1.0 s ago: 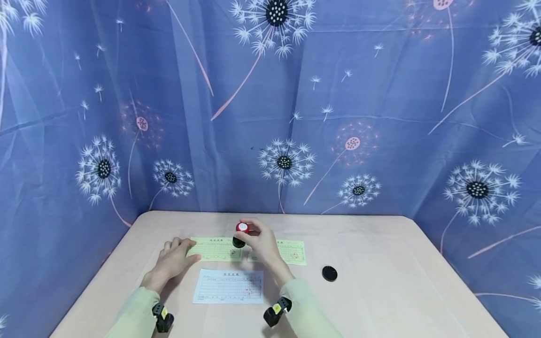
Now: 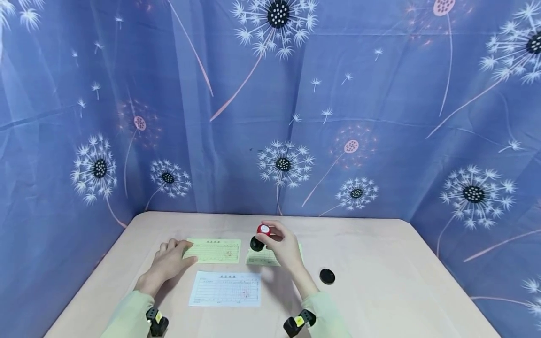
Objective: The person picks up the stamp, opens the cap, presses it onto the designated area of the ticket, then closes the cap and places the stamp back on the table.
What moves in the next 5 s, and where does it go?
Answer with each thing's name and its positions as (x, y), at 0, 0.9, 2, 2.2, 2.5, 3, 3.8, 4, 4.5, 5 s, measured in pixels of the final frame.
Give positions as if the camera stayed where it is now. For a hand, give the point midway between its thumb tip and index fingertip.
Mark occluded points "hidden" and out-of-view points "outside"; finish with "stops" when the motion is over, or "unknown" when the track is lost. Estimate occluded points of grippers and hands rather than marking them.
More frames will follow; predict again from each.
red and black stamp: (260, 237) (275, 241) (287, 237) (289, 236) (293, 233) (300, 230) (305, 227) (306, 227) (308, 226) (310, 226)
left hand: (197, 250) (197, 250) (195, 245) (197, 240) (219, 240) (248, 247) (280, 254) (288, 257) (304, 264) (322, 269)
right hand: (262, 230) (279, 235) (291, 231) (293, 230) (297, 227) (305, 224) (311, 221) (312, 220) (315, 219) (318, 219)

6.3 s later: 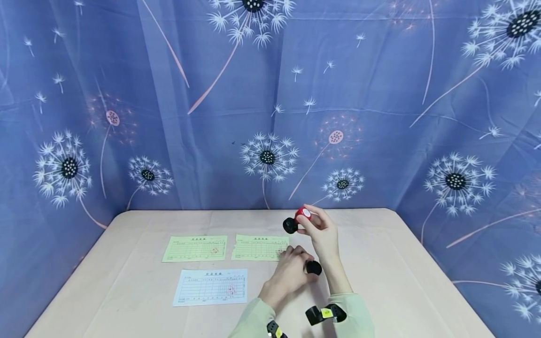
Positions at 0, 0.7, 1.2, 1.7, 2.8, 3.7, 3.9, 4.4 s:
red and black stamp: (297, 220) (297, 219) (297, 219) (295, 220) (290, 221) (285, 223) (282, 224) (280, 224)
round black stamp cap: (313, 268) (304, 264) (287, 261) (271, 252) (265, 244) (264, 238) stops
left hand: (318, 269) (308, 265) (293, 260) (277, 252) (273, 243) (272, 237) stops
right hand: (304, 211) (304, 211) (304, 211) (303, 211) (298, 213) (291, 216) (289, 216) (286, 217)

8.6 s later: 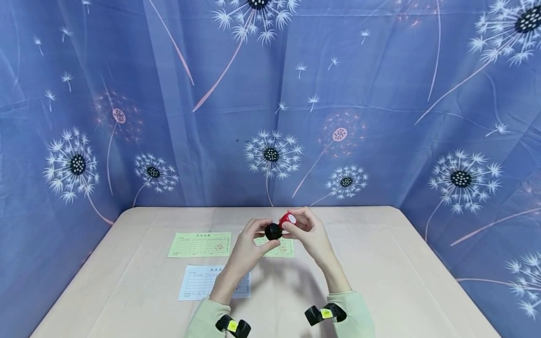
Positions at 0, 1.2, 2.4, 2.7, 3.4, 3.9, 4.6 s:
red and black stamp: (282, 223) (294, 226) (301, 238) (304, 239) stops
round black stamp cap: (271, 233) (287, 236) (298, 249) (302, 252) stops
left hand: (279, 232) (276, 234) (262, 233) (260, 233) (257, 232) (254, 231) (250, 231)
right hand: (288, 220) (298, 221) (301, 233) (304, 236) stops

